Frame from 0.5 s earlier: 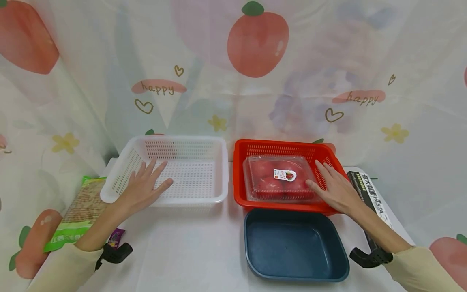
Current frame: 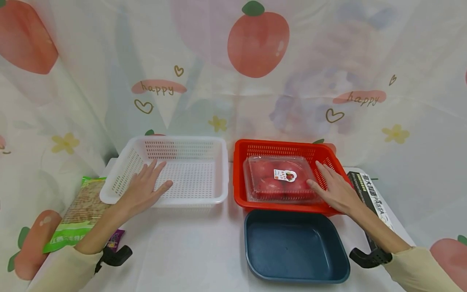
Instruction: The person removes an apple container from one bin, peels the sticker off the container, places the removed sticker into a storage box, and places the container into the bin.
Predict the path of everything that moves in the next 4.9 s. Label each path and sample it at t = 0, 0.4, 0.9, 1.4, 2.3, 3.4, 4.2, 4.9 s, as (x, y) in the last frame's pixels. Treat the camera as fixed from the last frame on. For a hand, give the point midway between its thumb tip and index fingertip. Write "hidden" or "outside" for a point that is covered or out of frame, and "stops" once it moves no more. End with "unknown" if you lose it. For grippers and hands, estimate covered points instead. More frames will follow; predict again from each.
left hand: (177, 173) (182, 173) (186, 172) (198, 171) (243, 179) (262, 189) (256, 183) (255, 184)
right hand: (320, 173) (321, 170) (323, 165) (321, 163) (321, 161) (312, 172) stops

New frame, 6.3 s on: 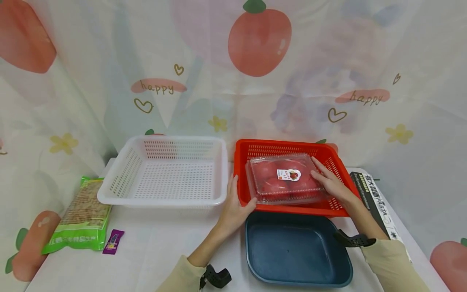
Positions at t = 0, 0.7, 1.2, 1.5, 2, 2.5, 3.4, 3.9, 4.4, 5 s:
clear plastic container of apples: (286, 178) (287, 179) (288, 178) (288, 178) (289, 178) (286, 170) (292, 172) (297, 179) (300, 195) (304, 204)
white fruit label sticker: (289, 174) (290, 175) (290, 174) (291, 174) (292, 174) (290, 164) (298, 165) (304, 173) (307, 188) (312, 198)
right hand: (319, 165) (321, 163) (322, 162) (322, 163) (324, 164) (324, 160) (337, 162) (346, 170) (350, 186) (356, 193)

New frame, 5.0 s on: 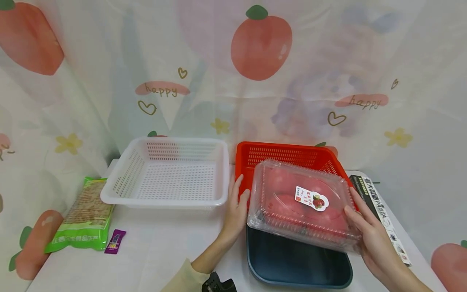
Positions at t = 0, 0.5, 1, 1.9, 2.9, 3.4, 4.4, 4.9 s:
clear plastic container of apples: (304, 204) (301, 205) (292, 208) (260, 219) (227, 224) (206, 235) (172, 255) (160, 255)
white fruit label sticker: (312, 199) (307, 198) (297, 201) (266, 214) (231, 218) (206, 230) (175, 254) (163, 252)
left hand: (255, 180) (266, 180) (266, 183) (229, 199) (195, 209) (180, 221) (150, 245) (141, 241)
right hand: (355, 195) (351, 194) (340, 197) (306, 212) (274, 212) (250, 223) (216, 248) (201, 248)

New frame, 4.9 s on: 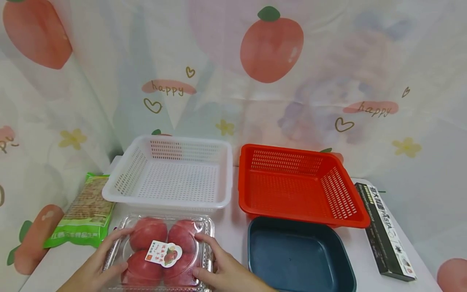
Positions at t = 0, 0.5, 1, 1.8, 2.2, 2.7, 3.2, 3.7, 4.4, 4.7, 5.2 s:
left hand: (141, 241) (141, 237) (145, 235) (151, 220) (144, 222) (143, 221) stops
right hand: (203, 252) (199, 247) (198, 245) (185, 244) (183, 245) (184, 246) (180, 244) stops

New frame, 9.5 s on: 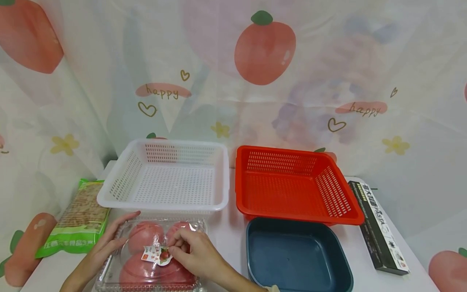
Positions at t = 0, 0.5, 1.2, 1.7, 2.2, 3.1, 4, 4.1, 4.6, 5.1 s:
white fruit label sticker: (157, 255) (157, 256) (157, 257) (158, 257) (158, 251) (177, 258) (270, 249) (276, 248) (278, 250) (278, 260)
right hand: (179, 248) (179, 248) (178, 248) (179, 248) (181, 244) (199, 243) (284, 238) (288, 238) (291, 244) (286, 255)

